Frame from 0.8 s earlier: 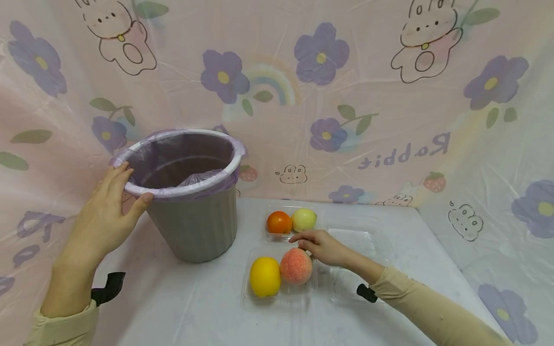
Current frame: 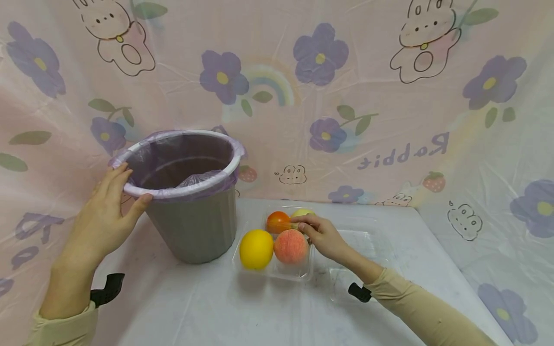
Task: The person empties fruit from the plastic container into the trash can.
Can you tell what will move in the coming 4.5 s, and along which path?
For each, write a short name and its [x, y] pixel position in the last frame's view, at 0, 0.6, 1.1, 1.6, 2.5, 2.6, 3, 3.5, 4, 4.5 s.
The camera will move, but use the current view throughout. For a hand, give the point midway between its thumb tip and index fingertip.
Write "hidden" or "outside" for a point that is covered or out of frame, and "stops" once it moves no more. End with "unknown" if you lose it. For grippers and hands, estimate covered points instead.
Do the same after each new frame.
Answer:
clear plastic container: [274, 255] [279, 230] [281, 204] [276, 179] [227, 140] [222, 139] [206, 137] [192, 143] [184, 153] [183, 150]
yellow lemon: [256, 250] [261, 222] [263, 193] [257, 168] [213, 128] [207, 127] [192, 128] [179, 135] [175, 149] [176, 151]
pink peach: [291, 247] [298, 226] [301, 201] [296, 178] [253, 136] [246, 134] [227, 132] [211, 137] [202, 150] [202, 159]
right hand: [297, 226] [307, 204] [313, 178] [309, 154] [267, 111] [261, 109] [241, 105] [222, 110] [204, 119] [196, 125]

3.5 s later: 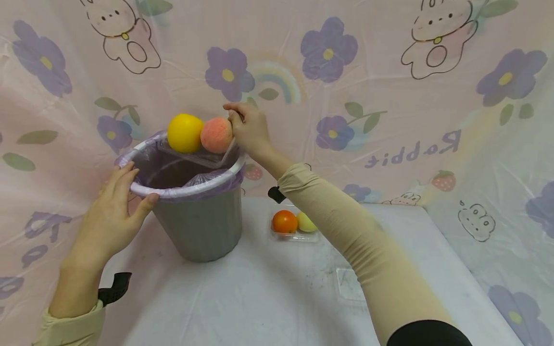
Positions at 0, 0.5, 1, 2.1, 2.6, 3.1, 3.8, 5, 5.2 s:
clear plastic container: [197, 141] [190, 152] [189, 149] [185, 138] [195, 128] [210, 124] [250, 149] [285, 229] [287, 243]
yellow lemon: [185, 134] [181, 148] [182, 150] hidden hidden hidden hidden hidden hidden
pink peach: [217, 136] [208, 149] [208, 158] hidden hidden hidden hidden hidden hidden
right hand: [228, 108] [210, 117] [202, 123] [201, 112] [223, 104] [257, 113] [295, 145] [310, 211] [308, 221]

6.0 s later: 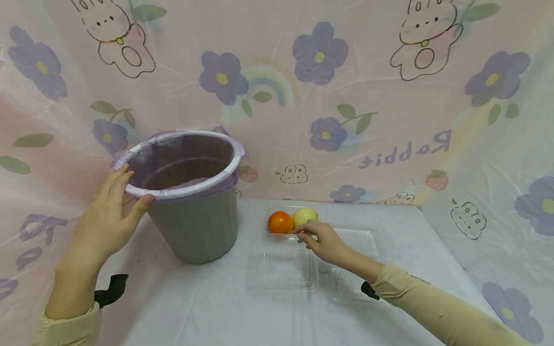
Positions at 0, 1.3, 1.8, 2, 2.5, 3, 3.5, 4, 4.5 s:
right hand: [298, 238] [303, 246] [307, 242] [310, 232] [311, 209] [308, 200] [309, 203] [307, 206] [306, 207]

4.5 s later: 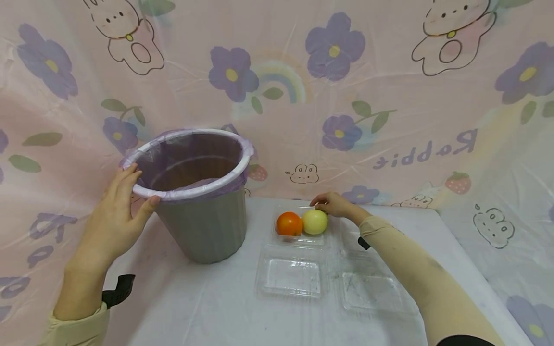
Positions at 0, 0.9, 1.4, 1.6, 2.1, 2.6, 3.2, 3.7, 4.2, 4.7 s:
clear plastic container: [302, 226] [300, 223] [297, 223] [296, 222] [296, 216] [299, 208] [303, 198] [305, 188] [302, 173] [284, 161]
orange-red tomato: [289, 225] [286, 224] [283, 224] [283, 222] [282, 214] [285, 204] [288, 191] [289, 180] [284, 165] [264, 150]
pale yellow-green fruit: [315, 222] [312, 219] [310, 218] [309, 217] [311, 212] [315, 205] [320, 195] [323, 185] [322, 172] [305, 156]
right hand: [317, 208] [314, 203] [312, 201] [312, 200] [316, 194] [322, 186] [329, 175] [334, 165] [334, 149] [316, 130]

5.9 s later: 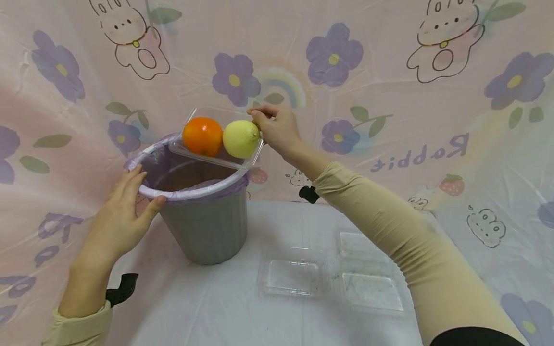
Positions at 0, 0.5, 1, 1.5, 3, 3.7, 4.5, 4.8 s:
clear plastic container: [220, 144] [205, 148] [199, 154] [199, 153] [202, 130] [250, 131] [296, 163] [304, 180]
orange-red tomato: [203, 136] [188, 139] [187, 148] [191, 152] hidden hidden hidden hidden
pale yellow-green fruit: [241, 138] [222, 144] [216, 157] [218, 159] hidden hidden hidden hidden
right hand: [251, 111] [233, 112] [222, 119] [212, 128] [238, 106] [287, 116] [332, 154] [334, 169]

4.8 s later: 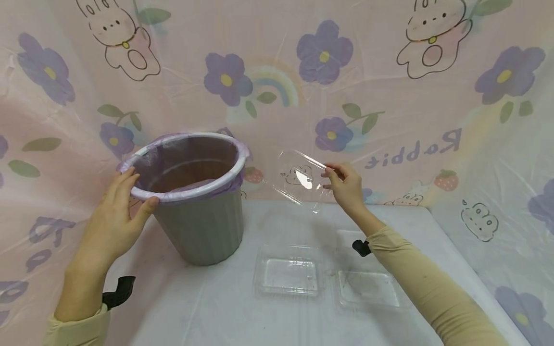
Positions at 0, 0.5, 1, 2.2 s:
clear plastic container: [298, 179] [299, 212] [296, 225] [294, 228]
right hand: [328, 167] [321, 188] [313, 196] [311, 205]

